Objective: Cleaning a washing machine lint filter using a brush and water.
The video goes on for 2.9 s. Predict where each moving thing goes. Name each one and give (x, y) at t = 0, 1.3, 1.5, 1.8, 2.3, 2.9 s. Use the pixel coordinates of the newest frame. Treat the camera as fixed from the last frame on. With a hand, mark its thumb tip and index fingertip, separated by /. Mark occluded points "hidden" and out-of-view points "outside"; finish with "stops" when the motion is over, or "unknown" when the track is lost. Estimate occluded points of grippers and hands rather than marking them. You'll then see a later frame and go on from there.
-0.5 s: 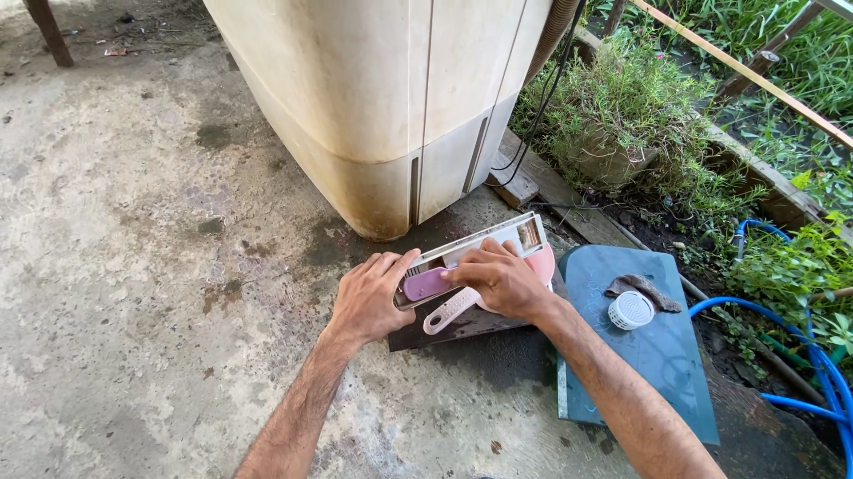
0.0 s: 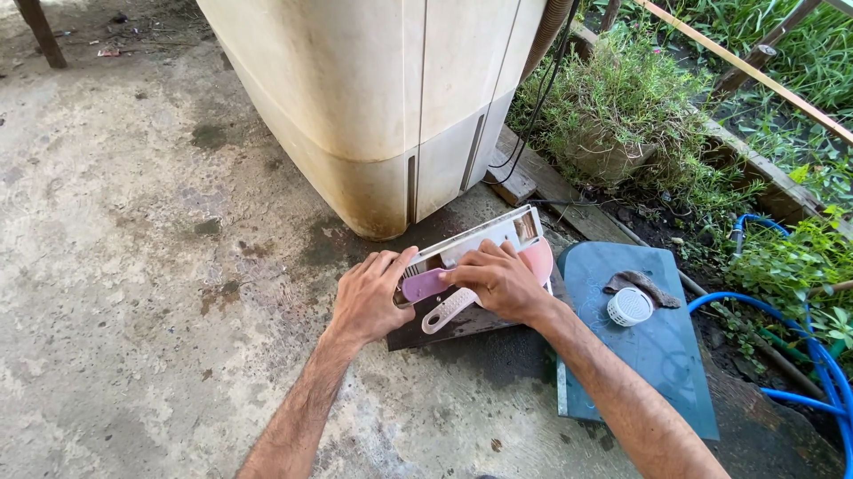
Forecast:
white rectangular lint filter: (469, 250) (460, 246) (473, 246) (462, 236) (411, 226) (413, 210)
purple scrub brush: (428, 283) (452, 266) (432, 278) (451, 256) (506, 261) (489, 261)
left hand: (405, 307)/(408, 247) (408, 302)/(404, 243) (412, 301)/(412, 242) (411, 297)/(399, 240) (420, 293)/(382, 261) (422, 281)/(398, 244)
right hand: (466, 288)/(445, 282) (479, 268)/(464, 263) (471, 280)/(451, 277) (485, 265)/(468, 254) (530, 264)/(522, 261) (516, 264)/(506, 263)

